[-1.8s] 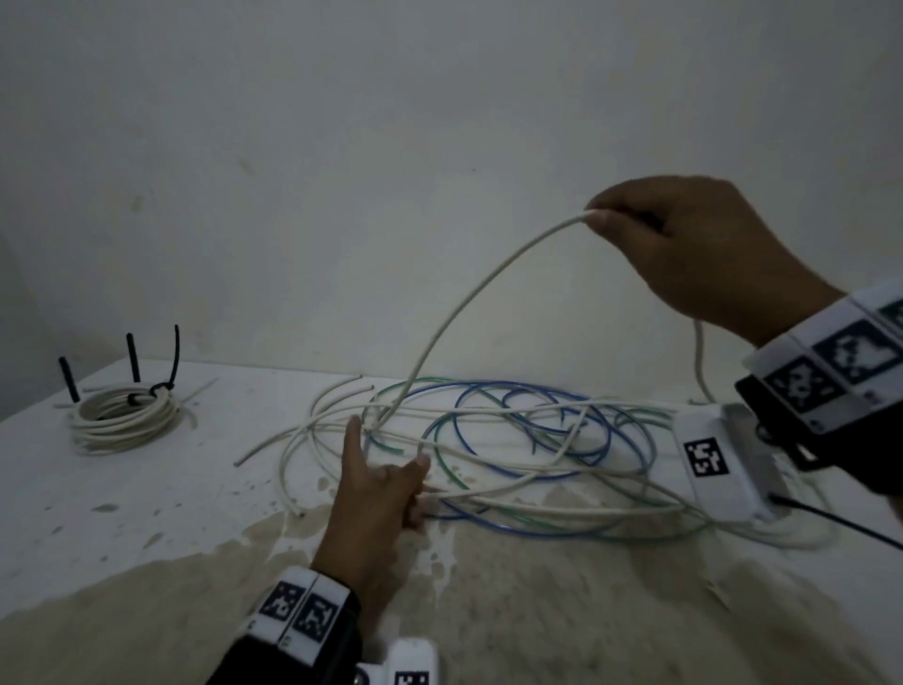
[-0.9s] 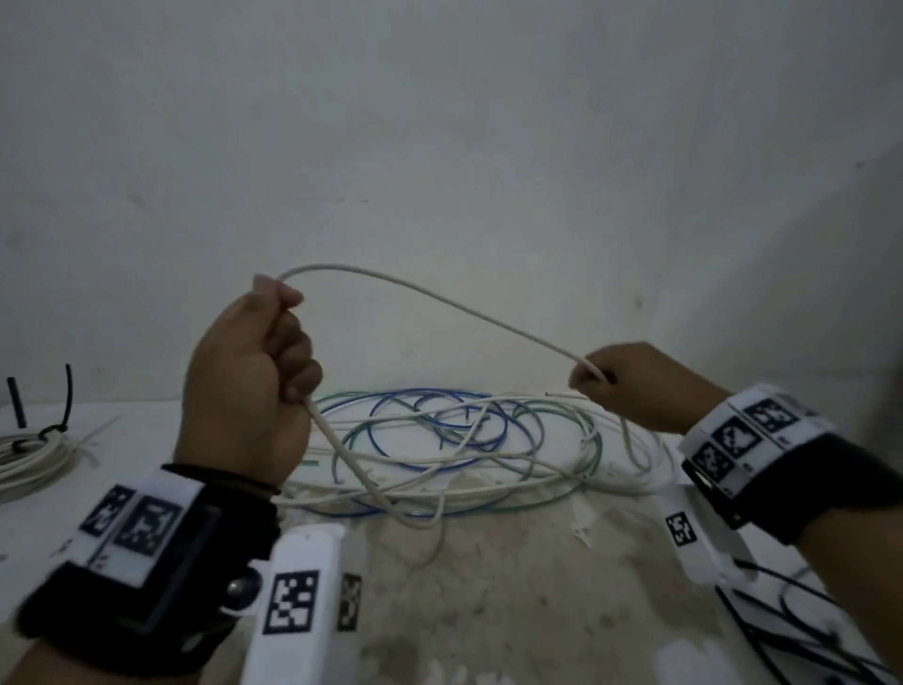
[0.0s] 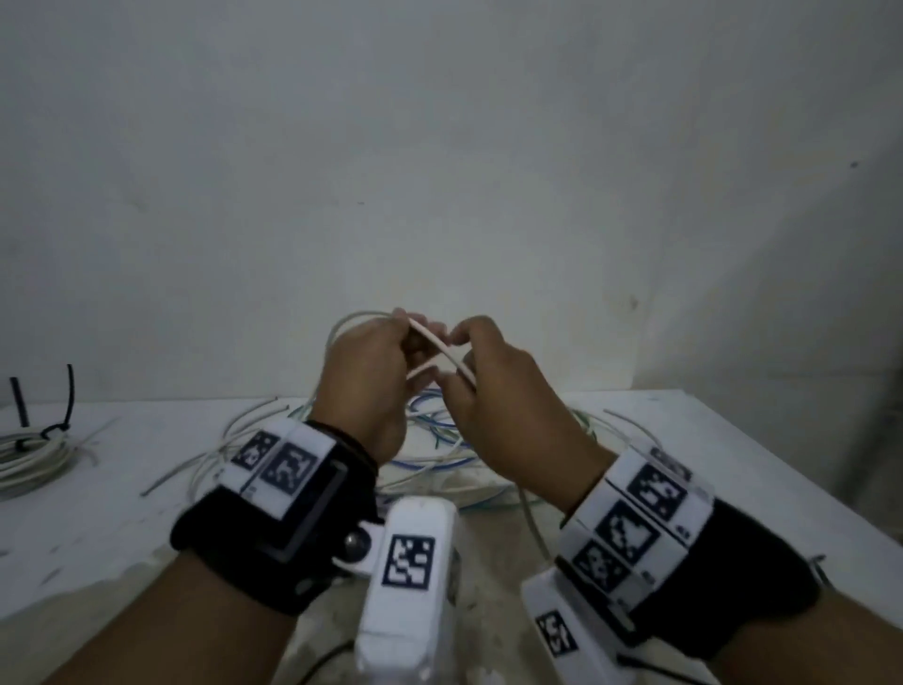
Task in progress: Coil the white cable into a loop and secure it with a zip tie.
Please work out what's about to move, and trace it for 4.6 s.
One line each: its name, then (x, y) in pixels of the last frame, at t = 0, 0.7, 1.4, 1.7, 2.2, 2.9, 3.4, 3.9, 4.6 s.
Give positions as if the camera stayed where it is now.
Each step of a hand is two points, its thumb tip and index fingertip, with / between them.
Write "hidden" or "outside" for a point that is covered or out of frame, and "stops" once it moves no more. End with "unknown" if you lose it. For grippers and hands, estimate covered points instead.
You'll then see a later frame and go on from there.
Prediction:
white cable: (437, 343) (436, 451) (442, 524) (428, 529) (443, 455) (447, 466) (449, 469) (445, 448) (480, 417)
left hand: (397, 306)/(421, 316) (345, 370)/(350, 353) (383, 412)/(401, 398) (386, 417)/(399, 405) (452, 472)/(456, 462) (457, 467)/(447, 486) (463, 477)/(451, 490) (453, 434)/(447, 450) (448, 368)/(448, 356)
right hand: (435, 370)/(440, 352) (490, 476)/(509, 488) (511, 401)/(490, 386) (484, 388)/(481, 419) (478, 443)/(465, 447) (443, 462)/(435, 489) (441, 477)/(424, 471) (461, 457)/(432, 470) (507, 431)/(491, 441)

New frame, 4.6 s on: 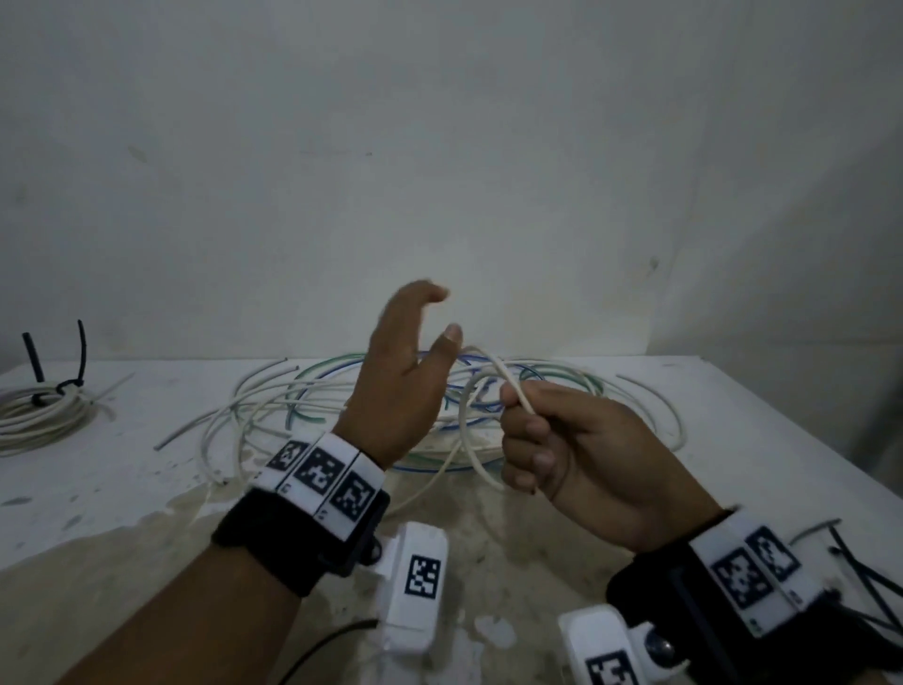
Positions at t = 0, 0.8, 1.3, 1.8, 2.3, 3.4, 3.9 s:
white cable: (494, 370) (629, 338) (519, 427) (469, 397) (475, 394) (336, 341) (267, 376)
left hand: (460, 321)/(460, 308) (471, 399)/(465, 418) (509, 406)/(493, 407) (485, 343)/(462, 361) (467, 319)/(467, 359) (276, 247)/(274, 273) (186, 300)/(223, 341)
right hand: (522, 385)/(505, 393) (682, 292)/(681, 282) (494, 375)/(472, 401) (497, 364)/(476, 362) (506, 325)/(493, 362) (447, 440)/(469, 484) (429, 265)/(481, 296)

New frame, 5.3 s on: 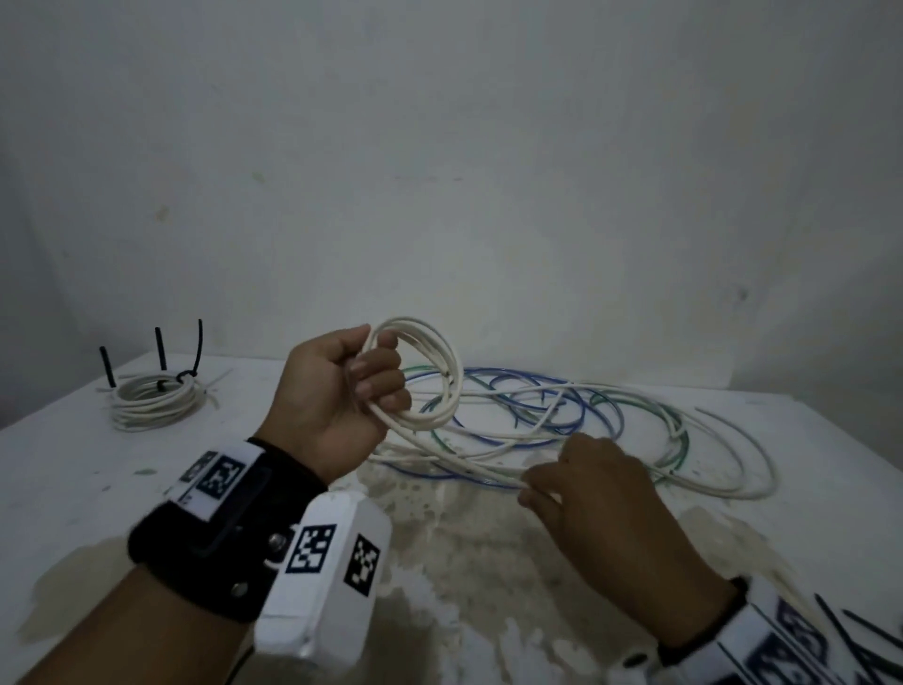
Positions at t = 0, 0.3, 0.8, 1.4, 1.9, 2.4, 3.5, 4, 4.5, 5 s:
white cable: (418, 379) (449, 423) (481, 488) (486, 501) (529, 493) (588, 492) (651, 563) (628, 562) (573, 506) (551, 500)
black zip tie: hidden hidden hidden hidden hidden hidden hidden hidden (731, 448) (551, 463)
left hand: (373, 330)/(379, 339) (421, 368)/(426, 381) (469, 420)/(485, 449) (468, 406)/(507, 470) (467, 378)/(472, 383) (575, 406)/(588, 459) (613, 481)/(639, 511) (603, 489)/(621, 517) (533, 443)/(565, 476) (530, 445)/(550, 463)
right hand: (518, 491)/(532, 508) (563, 417)/(555, 427) (529, 419)/(516, 409) (510, 428)/(490, 433) (549, 427)/(532, 416) (620, 425)/(594, 415) (713, 470)/(688, 515) outside (755, 494)/(809, 546) (558, 495)/(544, 511)

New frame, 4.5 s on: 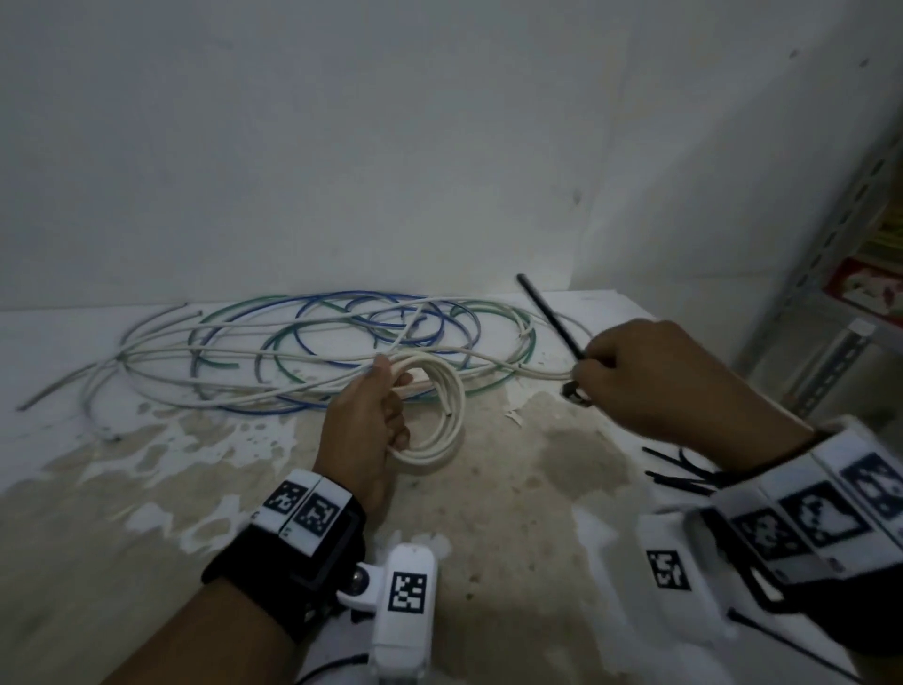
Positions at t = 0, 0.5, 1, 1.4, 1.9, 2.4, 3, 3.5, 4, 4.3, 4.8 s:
white cable: (425, 410) (402, 408) (391, 416) (400, 422) (407, 444) (413, 440) (436, 431) (442, 434) (440, 430) (445, 435) (448, 435)
black zip tie: (555, 325) (400, 372) (387, 377) (393, 355) (387, 360) (405, 370) (435, 364) (444, 366) (445, 370) (446, 368) (453, 370)
left hand: (379, 355)/(415, 382) (376, 357)/(398, 373) (380, 343)/(384, 374) (395, 350)/(404, 363) (392, 355)/(399, 344) (399, 351)/(409, 345) (422, 357)/(428, 332) (435, 363)/(447, 355) (437, 363)/(453, 368) (436, 367)/(450, 391) (441, 369)/(457, 381)
right hand: (574, 364)/(613, 398) (410, 402)/(396, 420) (406, 394)/(391, 397) (402, 392)/(395, 405) (400, 392)/(394, 405) (429, 372)/(425, 352) (454, 353)/(445, 332) (452, 352)/(443, 337) (447, 359)/(442, 352) (447, 356)/(445, 351) (447, 355)/(448, 374)

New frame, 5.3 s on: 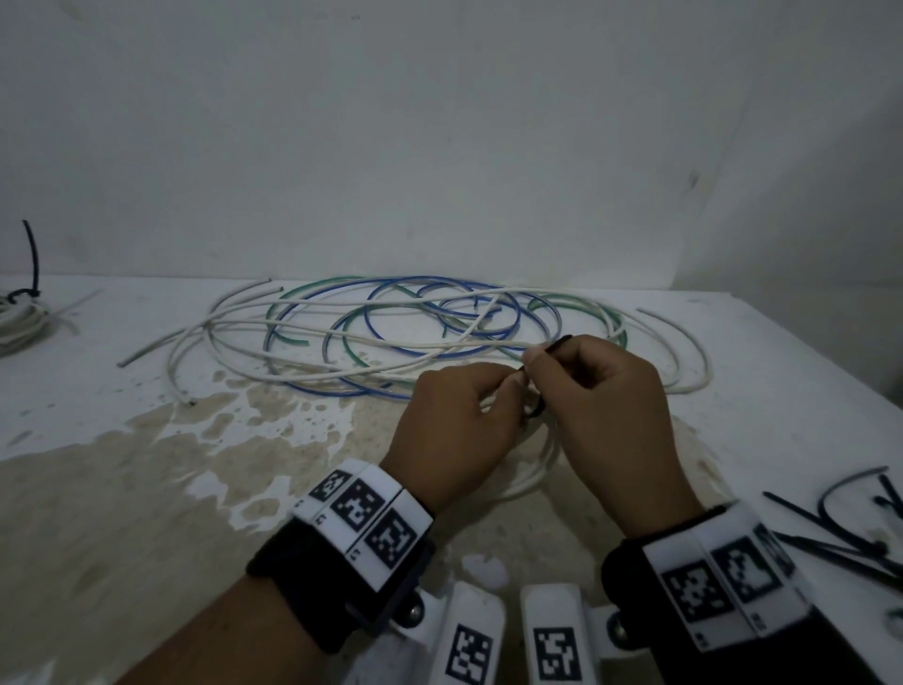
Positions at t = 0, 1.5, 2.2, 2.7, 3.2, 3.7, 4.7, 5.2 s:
white cable: (526, 452) (527, 469) (525, 471) (501, 437) (487, 376) (227, 385) outside outside
black zip tie: (538, 367) (561, 358) (549, 367) (492, 334) (502, 284) (262, 280) outside outside
left hand: (521, 370)/(535, 401) (527, 387)/(534, 386) (526, 391)/(537, 382) (486, 354)/(491, 356) (459, 381)/(475, 378) (268, 387)/(295, 380) outside outside
right hand: (527, 349)/(535, 384) (557, 324)/(563, 349) (526, 377)/(524, 382) (517, 378)/(521, 367) (533, 364)/(518, 387) (361, 380)/(349, 397) outside outside/(5, 275)

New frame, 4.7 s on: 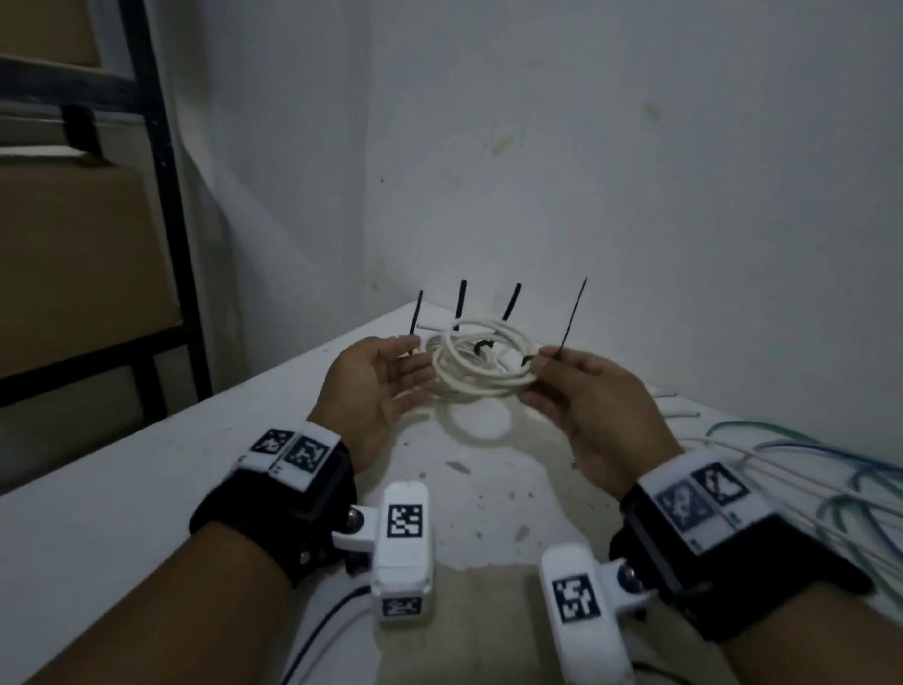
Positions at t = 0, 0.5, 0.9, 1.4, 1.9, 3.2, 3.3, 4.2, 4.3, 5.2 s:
white cable: (485, 357) (456, 332) (458, 336) (455, 332) (454, 341) (495, 347) stops
black zip tie: (569, 325) (509, 309) (512, 319) (509, 313) (510, 314) (571, 328) stops
left hand: (395, 345)/(429, 342) (382, 337)/(418, 341) (389, 339)/(422, 342) (391, 340)/(422, 345) (389, 339)/(418, 340) outside outside outside outside outside
right hand: (533, 359)/(532, 355) (491, 332)/(495, 331) (498, 338)/(496, 338) (497, 333)/(494, 332) (496, 340)/(507, 354) outside outside unknown

